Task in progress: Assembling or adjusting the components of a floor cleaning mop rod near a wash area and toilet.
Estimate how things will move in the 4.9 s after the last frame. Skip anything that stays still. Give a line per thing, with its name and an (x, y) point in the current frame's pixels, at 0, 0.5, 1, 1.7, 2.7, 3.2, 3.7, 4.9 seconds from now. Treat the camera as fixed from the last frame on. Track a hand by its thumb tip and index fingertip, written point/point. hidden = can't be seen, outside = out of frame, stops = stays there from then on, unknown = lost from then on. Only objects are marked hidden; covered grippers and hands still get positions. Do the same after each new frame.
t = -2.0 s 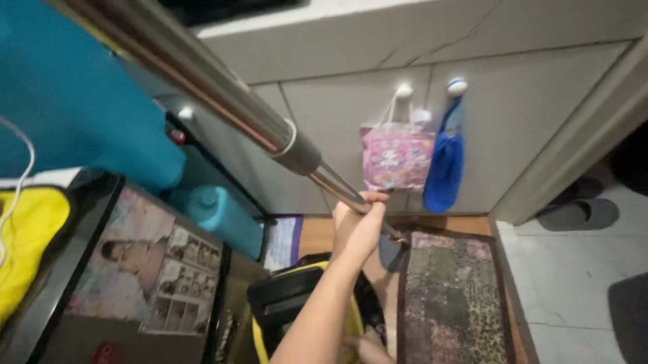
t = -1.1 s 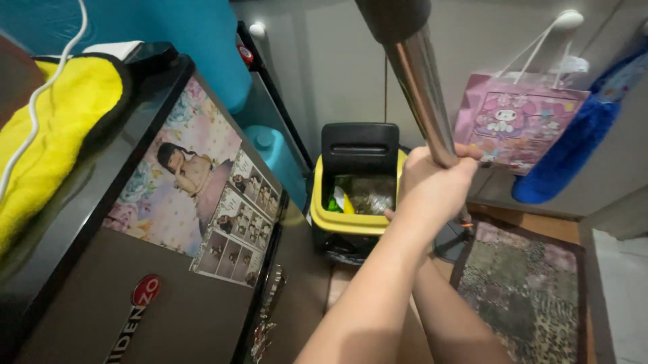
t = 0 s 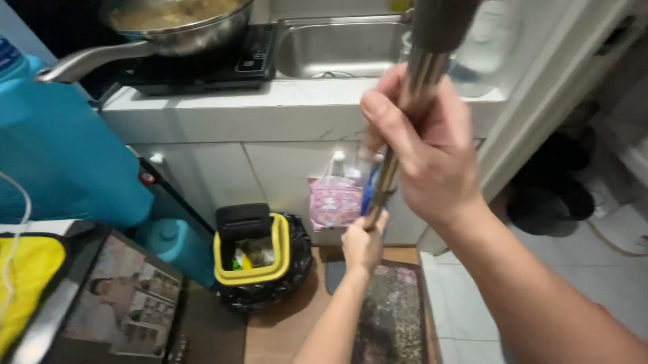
flat mop with steel pole: (381, 194) (445, 186) (466, 175) (444, 181) (478, 182) (496, 181) (586, 164) (524, 139)
patterned floor mat: (390, 324) (390, 324) (390, 324) (390, 324) (390, 324) (455, 265) (585, 252) (614, 263)
left hand: (387, 215)/(377, 224) (433, 204)/(422, 207) (466, 196)/(448, 202) (457, 185)/(451, 185) (487, 186)/(479, 186) (503, 183)/(495, 187) (601, 172)/(586, 167) (528, 176)/(522, 164)
right hand: (368, 114)/(378, 97) (491, 71)/(512, 95) (505, 59)/(524, 81) (445, 301)/(440, 307) (441, 317)/(434, 320) (458, 281)/(453, 278) outside/(642, 218) (622, 154)/(601, 146)

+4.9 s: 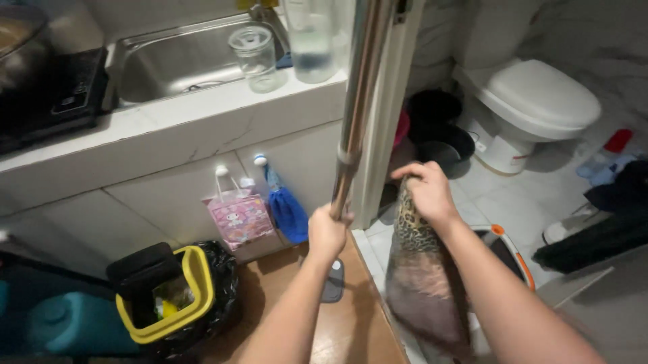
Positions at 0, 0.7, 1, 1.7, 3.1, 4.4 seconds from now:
flat mop with steel pole: (343, 182) (366, 178) (392, 186) (419, 237) outside (312, 324)
patterned floor mat: (425, 273) (414, 256) (367, 235) outside hidden outside
left hand: (351, 216)/(347, 204) (355, 216)/(352, 213) (368, 225)/(365, 218) (381, 267)/(386, 248) outside (339, 353)/(332, 346)
right hand: (417, 179)/(404, 174) (340, 193)/(350, 201) (372, 199)/(371, 207) (391, 254)/(386, 262) outside outside

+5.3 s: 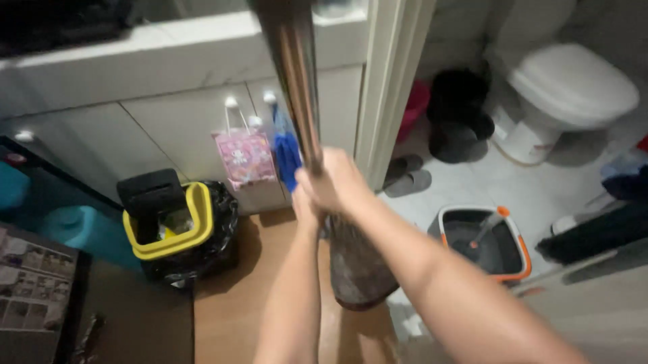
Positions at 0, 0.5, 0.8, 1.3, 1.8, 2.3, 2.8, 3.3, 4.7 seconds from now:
flat mop with steel pole: (313, 160) (261, 163) (244, 189) (278, 232) (344, 249) (368, 254) (307, 260) (336, 246) (398, 259)
patterned floor mat: (359, 263) (350, 251) (339, 270) (353, 326) outside outside outside (399, 313) (327, 310)
left hand: (327, 180)/(318, 182) (301, 181)/(286, 172) (292, 194)/(280, 181) (294, 242)/(278, 232) (335, 272)/(331, 272) (362, 291)/(355, 284) (331, 309)/(329, 295) (348, 304)/(343, 276) (377, 297)/(377, 289)
right hand: (301, 179)/(309, 181) (256, 176)/(273, 172) (250, 206)/(262, 200) (263, 269)/(267, 261) (324, 297)/(325, 296) (356, 310)/(357, 315) (323, 337)/(329, 312) (368, 230)/(355, 228) (421, 212)/(436, 139)

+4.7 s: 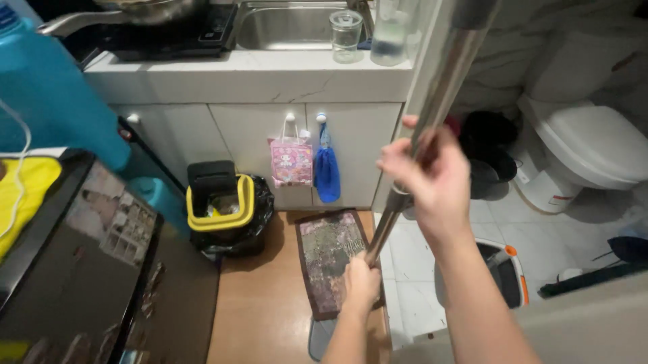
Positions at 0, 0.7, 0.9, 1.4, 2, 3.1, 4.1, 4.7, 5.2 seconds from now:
flat mop with steel pole: (388, 220) (290, 315) outside outside outside outside outside outside outside
left hand: (374, 265)/(375, 262) (305, 317)/(304, 315) (263, 357)/(261, 354) outside outside (398, 362)/(379, 353) outside outside outside
right hand: (389, 158)/(404, 125) (220, 273)/(253, 316) outside outside outside outside outside outside unknown

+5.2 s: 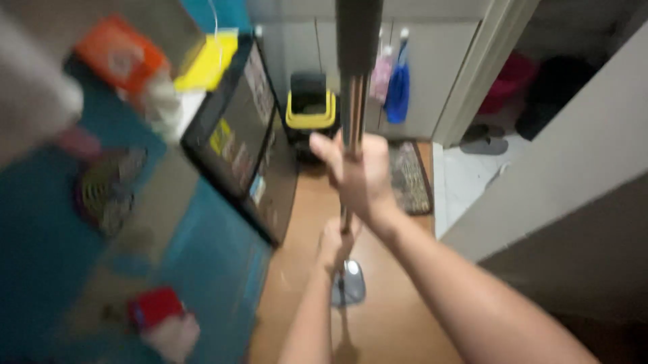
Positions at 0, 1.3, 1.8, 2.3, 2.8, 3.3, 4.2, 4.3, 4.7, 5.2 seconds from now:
flat mop with steel pole: (346, 217) (297, 302) (362, 251) (411, 211) (398, 229) (381, 239) (403, 188) (401, 192) (419, 201) (453, 225)
left hand: (358, 222)/(350, 233) (311, 309)/(312, 292) (360, 255)/(362, 250) (403, 215)/(399, 209) (401, 229)/(398, 232) (389, 251)/(384, 266) (409, 197)/(402, 200) (409, 199)/(403, 202) (425, 214)/(417, 219) (458, 240)/(447, 252)
right hand: (316, 142)/(340, 168) (273, 314)/(295, 295) (361, 242)/(384, 225) (424, 181)/(455, 174) (392, 204)/(419, 205) (362, 201)/(387, 205) (403, 103)/(399, 121) (395, 106)/(395, 121) (413, 108)/(414, 123) (445, 130)/(440, 150)

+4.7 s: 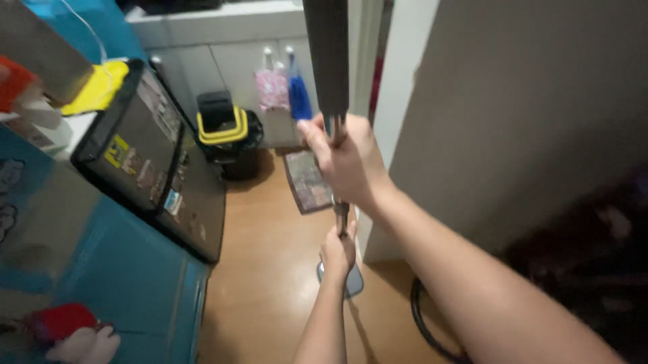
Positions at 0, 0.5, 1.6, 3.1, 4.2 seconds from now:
flat mop with steel pole: (341, 212) (378, 228) (344, 177) outside outside
left hand: (354, 219)/(348, 226) (389, 237)/(383, 251) (363, 194)/(358, 196) outside/(380, 0) outside
right hand: (301, 125)/(308, 139) (341, 141)/(342, 162) (318, 159)/(361, 80) (391, 42)/(388, 43) (450, 95)/(441, 102)

